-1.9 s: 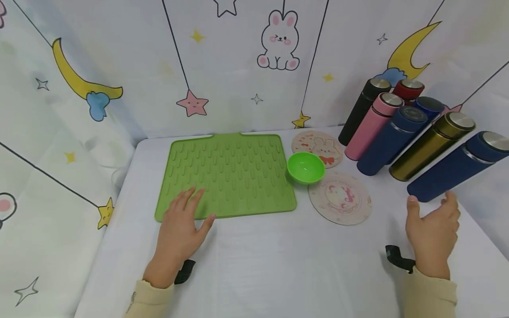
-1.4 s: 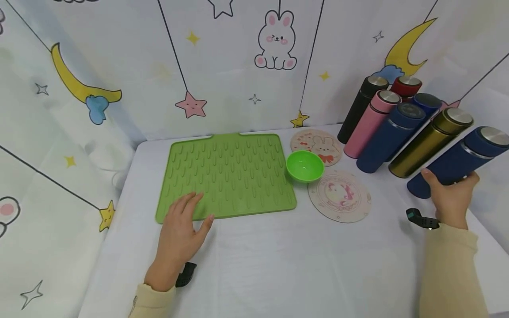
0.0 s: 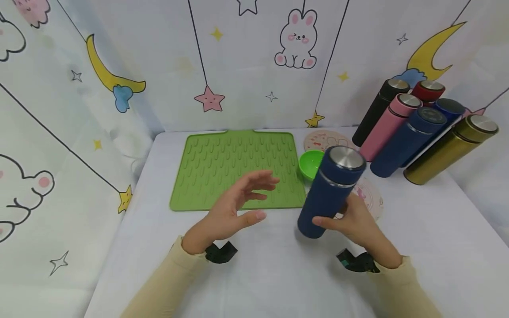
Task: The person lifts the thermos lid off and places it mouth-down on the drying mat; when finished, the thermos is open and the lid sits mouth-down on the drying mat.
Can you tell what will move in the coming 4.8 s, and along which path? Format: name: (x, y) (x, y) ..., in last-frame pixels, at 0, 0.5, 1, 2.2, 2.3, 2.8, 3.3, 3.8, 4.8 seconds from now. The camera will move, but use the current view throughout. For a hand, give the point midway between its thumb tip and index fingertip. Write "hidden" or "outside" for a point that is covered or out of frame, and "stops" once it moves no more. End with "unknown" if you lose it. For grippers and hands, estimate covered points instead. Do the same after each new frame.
navy thermos body: (324, 203) (287, 238) (290, 223) (294, 227) (294, 220) (296, 226) (302, 241) (298, 220) (299, 216)
navy lid with silver top: (344, 164) (280, 203) (273, 190) (267, 201) (266, 195) (267, 202) (268, 229) (269, 198) (257, 188)
left hand: (271, 192) (291, 201) (285, 199) (280, 213) (279, 205) (282, 215) (287, 248) (284, 210) (266, 194)
right hand: (321, 199) (283, 230) (281, 224) (284, 227) (285, 220) (284, 226) (283, 251) (286, 221) (296, 218)

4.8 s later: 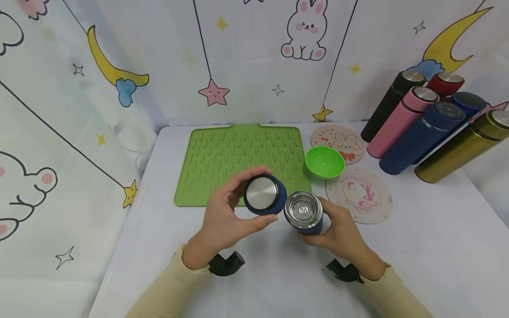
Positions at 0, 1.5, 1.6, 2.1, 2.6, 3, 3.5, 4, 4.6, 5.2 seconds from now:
navy thermos body: (306, 217) (455, 193) (462, 194) outside outside outside outside outside outside outside
navy lid with silver top: (264, 194) (209, 141) stops
left hand: (272, 195) (212, 138) (211, 137) (210, 136) (210, 135) (210, 134) (209, 133) (209, 133) (207, 130) (232, 159)
right hand: (302, 218) (433, 200) (440, 199) outside outside outside outside outside outside (498, 203)

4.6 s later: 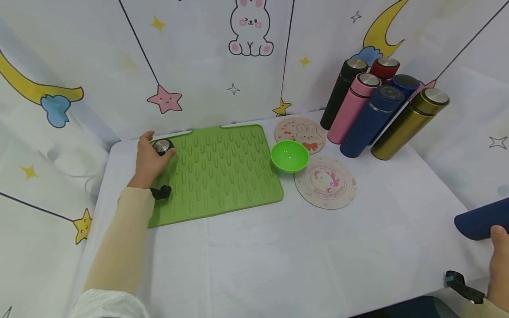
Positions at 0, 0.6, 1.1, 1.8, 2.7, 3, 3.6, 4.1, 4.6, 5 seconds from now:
navy thermos body: (484, 220) (454, 236) stops
gold thermos body: (401, 132) (401, 132) (401, 132) (402, 133) (351, 176) (298, 196) (265, 246) (270, 216) (276, 233) (275, 220)
gold lid with silver top: (432, 100) (432, 100) (432, 100) (433, 103) (371, 141) (304, 161) (247, 225) (240, 207) (249, 224) (248, 246)
left hand: (162, 140) (191, 168) (205, 210) (208, 219) (246, 200) (255, 190) (253, 220) (252, 207) (257, 222) (262, 240)
right hand: outside (439, 174) (414, 133) (404, 129) (350, 175) (294, 196) (259, 246) (263, 214) (264, 228) (262, 238)

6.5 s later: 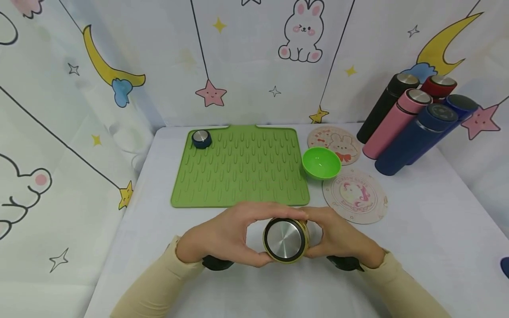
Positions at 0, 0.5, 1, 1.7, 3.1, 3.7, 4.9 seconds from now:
gold thermos body: (306, 234) (307, 207) (303, 212) (333, 204) (480, 192) outside outside
gold lid with silver top: (285, 239) (283, 211) (272, 203) (249, 169) (231, 135) (229, 135) (227, 137)
left hand: (293, 239) (289, 213) (277, 204) (252, 169) (233, 134) (230, 134) (236, 130)
right hand: (294, 236) (296, 212) (301, 214) (324, 213) (470, 192) outside outside

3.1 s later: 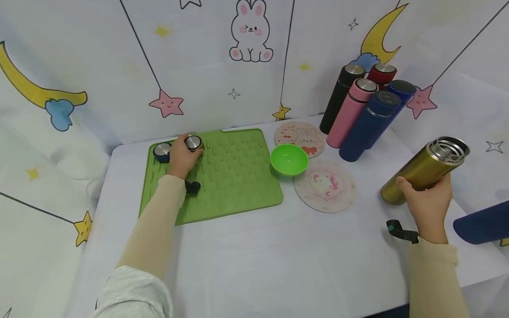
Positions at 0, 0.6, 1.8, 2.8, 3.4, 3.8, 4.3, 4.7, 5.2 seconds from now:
gold thermos body: (423, 171) (468, 167) (457, 187) stops
glossy royal blue thermos body: (387, 125) (387, 125) (387, 125) (387, 125) (392, 119) (392, 120) (401, 143) (394, 162) (321, 189)
royal blue lid with black top: (402, 90) (402, 90) (402, 90) (402, 90) (402, 91) (405, 92) (428, 114) (427, 133) (340, 153)
left hand: (196, 141) (193, 143) (197, 138) (219, 202) (217, 217) (223, 222) (226, 225) (230, 227) (240, 217)
right hand: (420, 170) (459, 166) (477, 180) (398, 124) (379, 125) (380, 126) (396, 144) (388, 163) (316, 189)

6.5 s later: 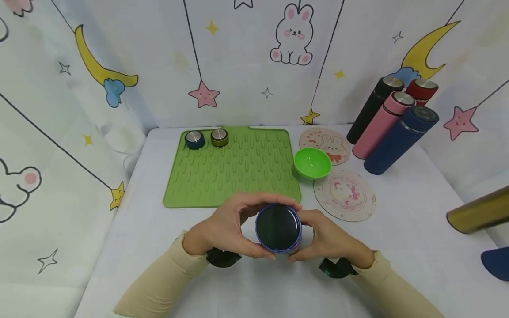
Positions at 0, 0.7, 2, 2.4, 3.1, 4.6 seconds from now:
glossy royal blue thermos body: (289, 253) (291, 225) (296, 220) (296, 247) (293, 235) (292, 211)
royal blue lid with black top: (278, 228) (271, 201) (270, 200) (275, 227) (273, 211) (255, 188)
left hand: (286, 232) (280, 206) (279, 205) (287, 231) (280, 216) (260, 190)
right hand: (285, 244) (284, 224) (289, 217) (285, 241) (285, 234) (294, 215)

